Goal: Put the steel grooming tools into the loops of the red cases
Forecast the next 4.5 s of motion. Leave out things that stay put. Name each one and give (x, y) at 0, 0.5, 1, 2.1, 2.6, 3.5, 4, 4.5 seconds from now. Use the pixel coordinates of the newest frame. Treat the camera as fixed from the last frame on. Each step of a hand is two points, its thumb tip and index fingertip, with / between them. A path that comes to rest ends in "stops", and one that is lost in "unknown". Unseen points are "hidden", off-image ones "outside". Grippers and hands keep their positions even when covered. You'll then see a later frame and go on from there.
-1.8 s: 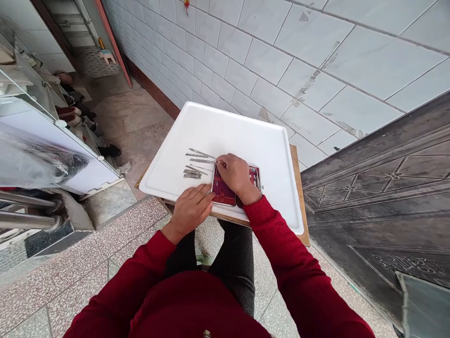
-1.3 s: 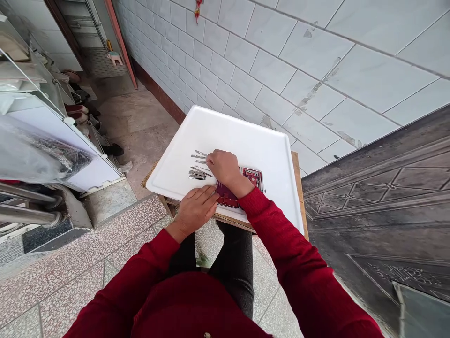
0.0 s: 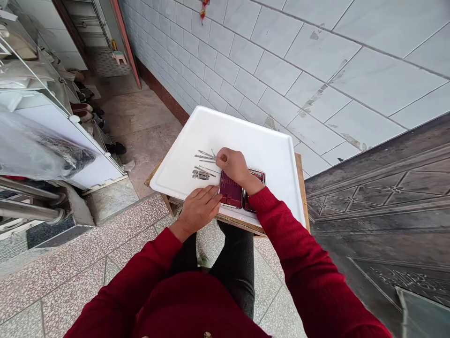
slim steel manicure tool: (218, 158) (231, 164) (229, 166) (227, 171) stops
right hand: (218, 160)/(217, 163) (229, 166)/(230, 153) (228, 166)/(228, 157) (230, 167)/(225, 165) (229, 167)/(224, 167) stops

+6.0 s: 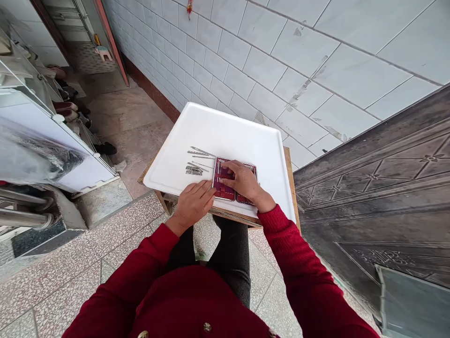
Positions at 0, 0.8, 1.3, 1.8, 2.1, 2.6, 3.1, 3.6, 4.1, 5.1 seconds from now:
flat steel manicure tool: (198, 166) (198, 166) (198, 166) (198, 166) (198, 166) (196, 167) (205, 163) (224, 151) (224, 155) (224, 163)
right hand: (221, 180)/(218, 166) (220, 160)/(217, 161) (206, 163)/(204, 167) (203, 164)/(204, 167) (202, 165)/(202, 167) (202, 165)/(201, 167) (206, 165)/(205, 167) (224, 155)/(227, 157) (224, 160)/(224, 148) (225, 159)/(227, 152)

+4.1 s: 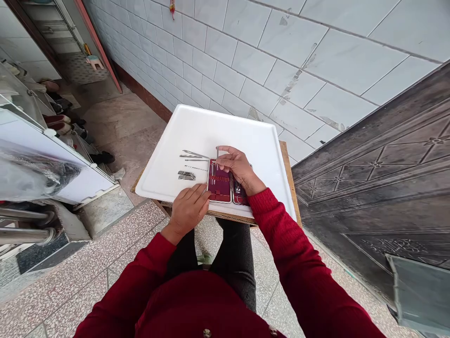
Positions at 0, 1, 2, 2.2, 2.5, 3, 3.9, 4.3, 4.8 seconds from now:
flat steel manicure tool: (217, 157) (218, 164) (216, 169) (216, 169) (215, 170) hidden hidden hidden (214, 171)
thin steel pick: (195, 167) (195, 167) (195, 167) (195, 167) (195, 167) (196, 168) (206, 162) (214, 150) (220, 160)
right hand: (216, 162)/(216, 149) (218, 161)/(220, 154) (221, 164)/(215, 166) (221, 166)/(215, 167) (221, 166)/(216, 167) (204, 167)/(203, 171) (205, 163)/(203, 165) (214, 157)/(214, 157) (220, 165)/(218, 151)

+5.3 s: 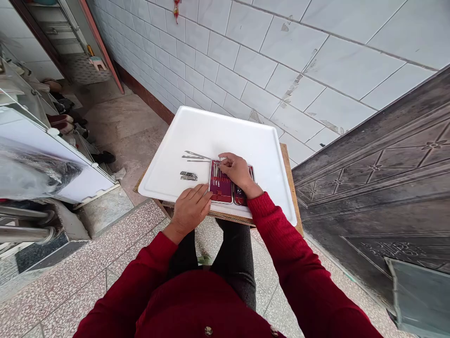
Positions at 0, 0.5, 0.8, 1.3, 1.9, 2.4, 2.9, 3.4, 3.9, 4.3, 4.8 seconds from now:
short steel manicure tool: (198, 161) (198, 161) (198, 161) (198, 161) (198, 161) (197, 162) (200, 161) (210, 162) (215, 170) (219, 164) (223, 165)
right hand: (221, 167)/(217, 158) (220, 165)/(217, 163) (220, 166)/(216, 167) (217, 166)/(212, 167) (201, 162)/(200, 165) (200, 161)/(201, 162) (201, 161)/(201, 161) (207, 161)/(210, 165) (211, 166)/(212, 159) (217, 164)/(217, 154) (225, 164)/(223, 154)

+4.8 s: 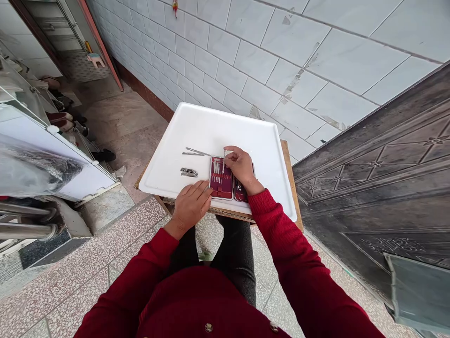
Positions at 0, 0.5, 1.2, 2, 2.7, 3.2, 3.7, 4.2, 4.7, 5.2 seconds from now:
short steel manicure tool: (224, 161) (224, 162) (221, 156) (206, 162) stops
long steel cuticle tool: (196, 151) (196, 151) (196, 151) (196, 151) (194, 150) (213, 152) (220, 160) (215, 165) (216, 164) (219, 168)
right hand: (225, 160)/(223, 150) (225, 161)/(222, 152) (221, 154)/(223, 144) (208, 155)/(204, 152) (197, 151)/(195, 152) (214, 154)/(210, 146) (223, 162)/(220, 151) (226, 162)/(220, 158) (226, 166)/(221, 161) (224, 179)/(221, 176)

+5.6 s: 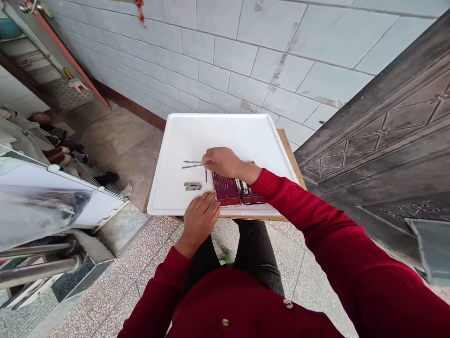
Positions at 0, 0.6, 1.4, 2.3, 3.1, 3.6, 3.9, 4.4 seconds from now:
steel cuticle pusher: (192, 166) (190, 169) (232, 170) (227, 166) (226, 171) (226, 173) (225, 174) hidden
right hand: (208, 165)/(206, 169) (194, 165)/(194, 167) (227, 169)/(229, 167) (227, 165)/(225, 157) (229, 163)/(226, 166) (230, 168)/(227, 170) (223, 166)/(221, 169) (208, 167)/(204, 172)

